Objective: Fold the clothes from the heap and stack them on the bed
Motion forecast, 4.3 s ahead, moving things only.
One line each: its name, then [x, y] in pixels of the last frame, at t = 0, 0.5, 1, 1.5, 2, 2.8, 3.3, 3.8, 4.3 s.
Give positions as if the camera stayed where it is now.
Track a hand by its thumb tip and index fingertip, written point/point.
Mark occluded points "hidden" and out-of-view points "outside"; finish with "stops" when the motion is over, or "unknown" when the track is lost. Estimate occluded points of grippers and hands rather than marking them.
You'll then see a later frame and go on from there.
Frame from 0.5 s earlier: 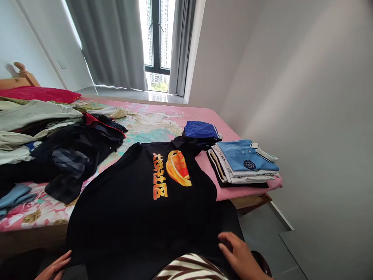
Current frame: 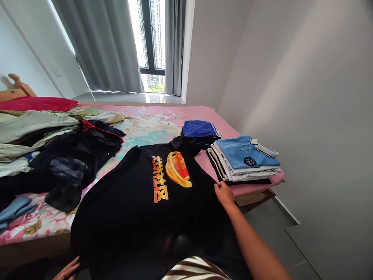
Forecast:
black T-shirt with orange print: [152, 194] [155, 193] [170, 189] [170, 189] [170, 189] [170, 189] [170, 189] [168, 191] [166, 191]
heap of dark clothes with red trim: [76, 156] [76, 156] [76, 156] [63, 157] [72, 155] [50, 156] stops
right hand: [218, 184]/[219, 186] [225, 190]/[224, 188] [154, 193]/[154, 194] [137, 189]/[135, 189] [139, 188]/[136, 188] [141, 186]/[137, 186] stops

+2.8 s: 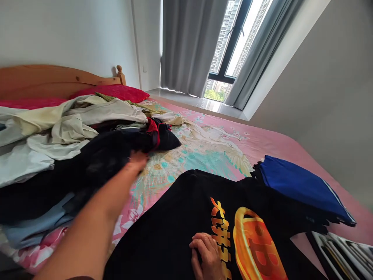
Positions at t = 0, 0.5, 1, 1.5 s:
black T-shirt with orange print: [216, 233] [216, 233] [209, 239] [208, 240]
left hand: [152, 157]/[151, 159] [151, 163]/[152, 158] [192, 181]/[195, 181] [186, 193]/[186, 190]

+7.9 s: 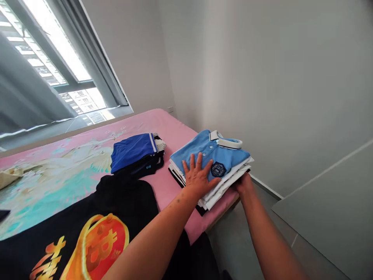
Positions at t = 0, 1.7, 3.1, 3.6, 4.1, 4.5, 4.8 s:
black T-shirt with orange print: [73, 245] [73, 245] outside outside outside [83, 269] [81, 274]
folded shirt stack with light blue polo on top: [210, 166] [195, 173] stops
folded stack of royal blue and dark shorts: [136, 155] hidden [138, 147] stops
left hand: [219, 178]/[211, 160] [91, 246]/[86, 235] [91, 245]/[86, 236] [91, 245]/[85, 236] [90, 221]/[89, 214] [116, 203]/[104, 195] [115, 203]/[104, 196]

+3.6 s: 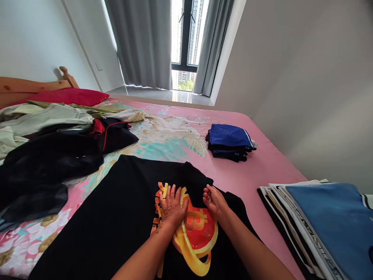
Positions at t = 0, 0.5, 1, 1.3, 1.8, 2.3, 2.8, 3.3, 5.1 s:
black T-shirt with orange print: [156, 222] [161, 210] [165, 208] [164, 210] [168, 210] [172, 214] [174, 213] [174, 204] hidden
left hand: [186, 198]/[181, 187] [190, 180]/[186, 173] [201, 177]/[192, 164] [202, 178]/[192, 165] [194, 180]/[192, 170] [131, 159]/[130, 155] [132, 157]/[129, 157] [127, 144]/[128, 146] [142, 187]/[141, 176]
right hand: [207, 184]/[209, 186] [224, 145]/[221, 146] [218, 156]/[220, 152] [205, 158]/[205, 157] [196, 162]/[195, 162] [195, 163]/[193, 163] [193, 166]/[192, 164] [191, 150]/[193, 149] unknown

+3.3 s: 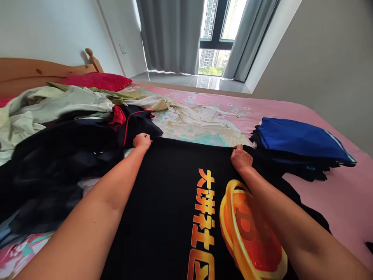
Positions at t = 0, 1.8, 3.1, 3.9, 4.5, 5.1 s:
black T-shirt with orange print: [204, 218] hidden [195, 215] [217, 236] [216, 235] [208, 232]
left hand: [150, 136]/[150, 138] [168, 199]/[166, 181] [178, 221]/[177, 198] outside outside outside

